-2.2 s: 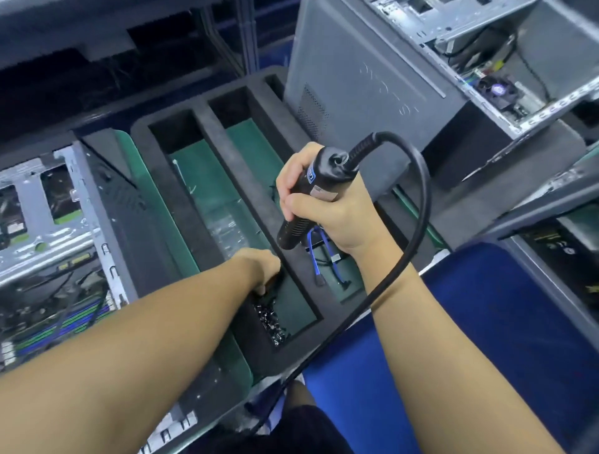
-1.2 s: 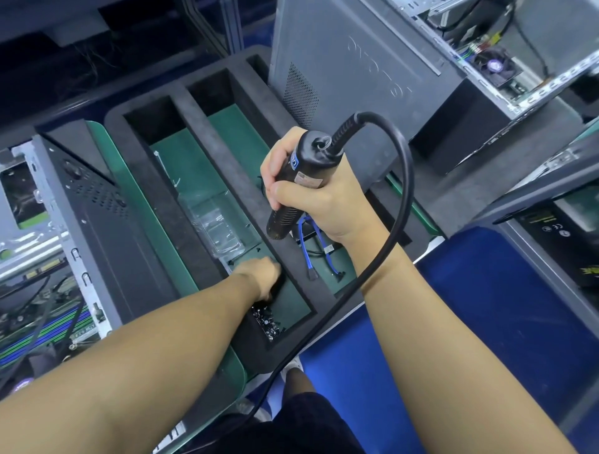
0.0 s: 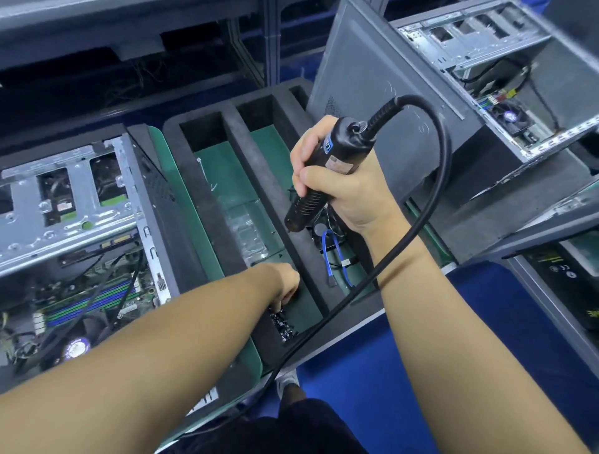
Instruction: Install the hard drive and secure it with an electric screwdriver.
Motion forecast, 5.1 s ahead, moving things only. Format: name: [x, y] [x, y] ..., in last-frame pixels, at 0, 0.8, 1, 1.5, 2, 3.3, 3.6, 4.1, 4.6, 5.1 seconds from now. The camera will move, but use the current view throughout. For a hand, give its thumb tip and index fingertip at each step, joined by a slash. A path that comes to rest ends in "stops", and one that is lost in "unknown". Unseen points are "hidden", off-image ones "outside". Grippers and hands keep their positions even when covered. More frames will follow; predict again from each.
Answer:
black corded electric screwdriver: [328, 174] [343, 178] [340, 173] [288, 61] outside outside outside outside outside outside
small metal screw: hidden hidden hidden [268, 204] [158, 152] [141, 172] [138, 178] [112, 178] stops
left hand: [278, 309]/[281, 303] [278, 319]/[282, 305] [283, 314]/[284, 299] [252, 196]/[248, 192] [106, 167]/[104, 163] [127, 176]/[116, 173] [122, 179]/[103, 181] [101, 180]/[109, 176] [102, 185]/[107, 175] [84, 188]/[99, 176]
right hand: [298, 178]/[301, 160] [312, 181]/[317, 165] [308, 176]/[314, 158] [240, 63]/[240, 22] outside outside outside outside outside outside

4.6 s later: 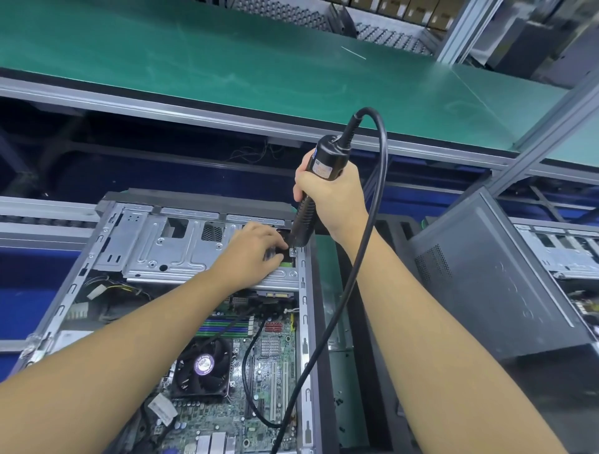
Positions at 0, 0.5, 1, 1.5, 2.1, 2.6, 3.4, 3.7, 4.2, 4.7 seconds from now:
black corded electric screwdriver: [316, 189] [337, 174] [425, 275] [456, 361] [458, 368] [462, 371] [471, 362] [513, 320] [384, 221] [341, 223]
small metal screw: hidden hidden hidden hidden hidden hidden hidden [369, 323] [295, 257] [280, 265]
left hand: [283, 253]/[285, 246] [274, 250]/[282, 245] [339, 310]/[331, 316] [349, 405]/[350, 413] [335, 442]/[339, 433] [337, 422]/[340, 421] [360, 398]/[363, 394] [383, 328]/[383, 327] [300, 281]/[288, 276] [280, 280]/[270, 275]
right hand: [299, 178]/[298, 183] [316, 162]/[320, 155] [398, 270]/[406, 265] [433, 353]/[442, 344] [432, 363]/[446, 354] [436, 364]/[448, 356] [446, 354]/[458, 346] [479, 305]/[492, 292] [360, 209]/[372, 195] [319, 210]/[327, 195]

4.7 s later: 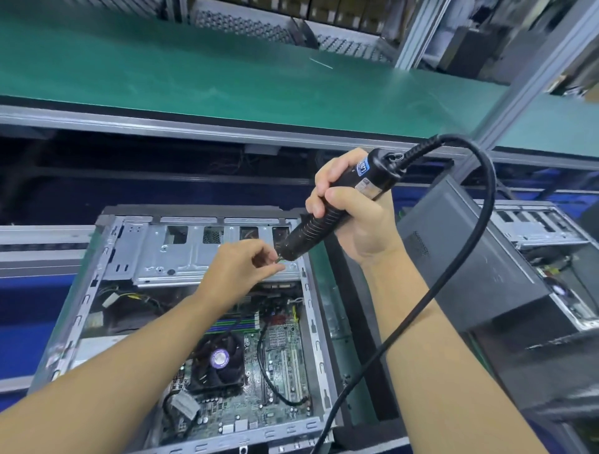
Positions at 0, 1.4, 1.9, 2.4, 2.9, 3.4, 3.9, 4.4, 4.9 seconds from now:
black corded electric screwdriver: [341, 204] [256, 177] [247, 177] [241, 180] [242, 181] [257, 164] [301, 205] [306, 231] [383, 244]
small metal screw: [278, 260] [244, 244] [241, 246] [240, 245] [241, 246] [241, 246] hidden hidden hidden
left hand: [284, 269]/[275, 265] [244, 248]/[237, 235] [211, 248]/[217, 244] [252, 266]/[246, 275] [252, 270]/[246, 276] [256, 270]/[250, 278] [275, 278]/[264, 283] [235, 312]/[238, 319] [317, 265]/[331, 294]
right hand: [321, 196]/[328, 182] [239, 171]/[238, 162] [228, 171]/[227, 168] [220, 172]/[219, 171] [224, 179]/[225, 179] [238, 161]/[237, 149] [281, 195]/[284, 187] [292, 217]/[296, 206] [361, 232]/[373, 222]

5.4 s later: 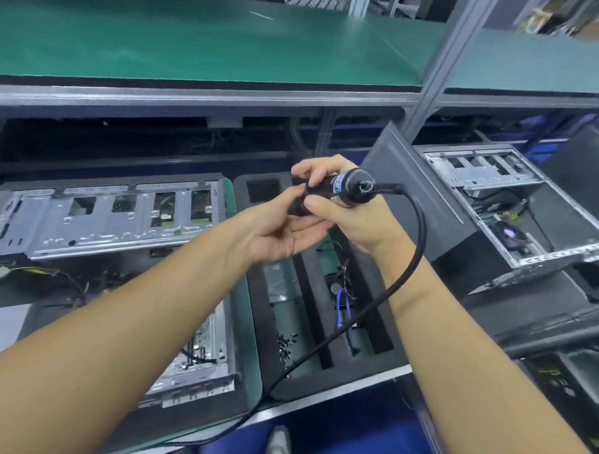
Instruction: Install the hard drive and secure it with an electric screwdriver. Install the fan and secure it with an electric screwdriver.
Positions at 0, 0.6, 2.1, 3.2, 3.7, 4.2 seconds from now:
black corded electric screwdriver: [328, 193] [321, 269] [248, 303] stops
black square case fan: [338, 286] hidden [334, 288] [343, 301] [355, 265] [335, 217]
left hand: [316, 185]/[326, 203] [320, 257]/[317, 264] [290, 296]/[291, 284] [289, 287]/[294, 280] [305, 271]/[312, 268] [308, 214]/[310, 218]
right hand: [308, 205]/[313, 188] [331, 278]/[323, 265] [340, 304]/[332, 283] [341, 301]/[340, 284] [357, 251]/[362, 241] [334, 203]/[334, 194]

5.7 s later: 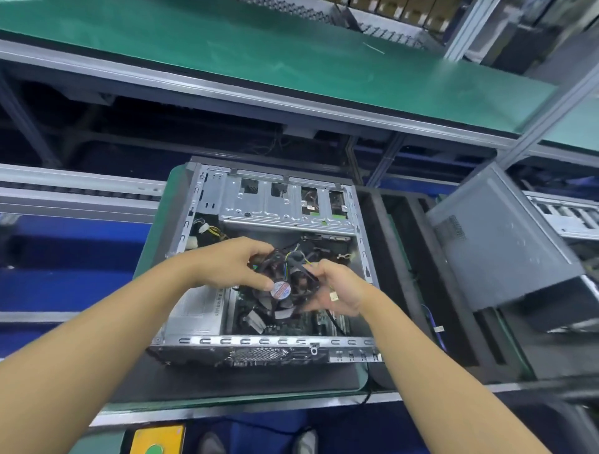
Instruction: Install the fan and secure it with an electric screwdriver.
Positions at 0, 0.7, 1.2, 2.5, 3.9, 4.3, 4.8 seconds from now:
black square case fan: [283, 284] [273, 313] [266, 299] [260, 325] [258, 311] [262, 308] [264, 307]
left hand: [277, 286]/[277, 275] [270, 330]/[260, 312] [281, 266]/[258, 268] [275, 326]/[262, 324] [260, 350]/[273, 321] [266, 352]/[283, 310] [262, 350]/[277, 311]
right hand: [305, 276]/[282, 280] [287, 314]/[289, 308] [277, 312]/[274, 272] [281, 325]/[271, 313] [306, 316]/[298, 311] [327, 311]/[316, 301] [335, 312]/[319, 315]

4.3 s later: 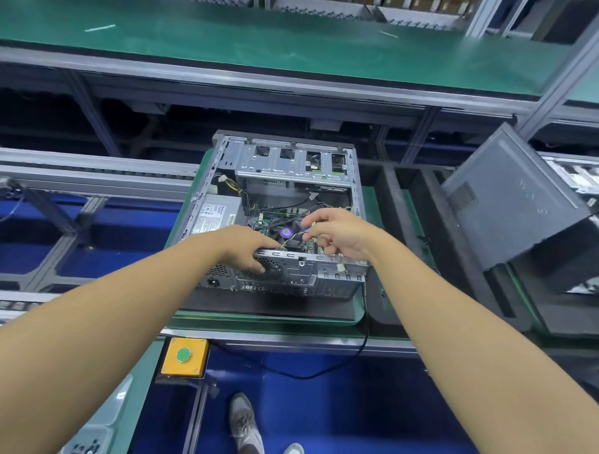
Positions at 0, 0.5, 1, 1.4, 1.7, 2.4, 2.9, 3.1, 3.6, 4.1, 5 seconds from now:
black corded electric screwdriver: hidden hidden hidden hidden hidden [361, 244] [361, 244] [361, 244] [359, 247] [402, 254] [432, 267]
black square case fan: [270, 248] [271, 248] [274, 251] [275, 251] [257, 253] [251, 254] [251, 259] [254, 266] stops
left hand: [266, 269]/[282, 242] [263, 269]/[278, 244] [279, 272]/[286, 244] [277, 271]/[282, 251] [273, 274]/[266, 262] [272, 277]/[272, 261] [303, 240]/[285, 257] [306, 227]/[288, 244] [368, 194]/[353, 209] [404, 201]/[405, 210] [376, 283]/[385, 284]
right hand: [316, 237]/[307, 230] [324, 241]/[310, 243] [323, 241]/[303, 246] [326, 240]/[306, 241] [352, 235]/[333, 238] [386, 265]/[382, 261] [368, 255]/[371, 254] [370, 250]/[371, 251] [351, 245]/[364, 253] [396, 246]/[394, 243] [420, 269]/[425, 250]

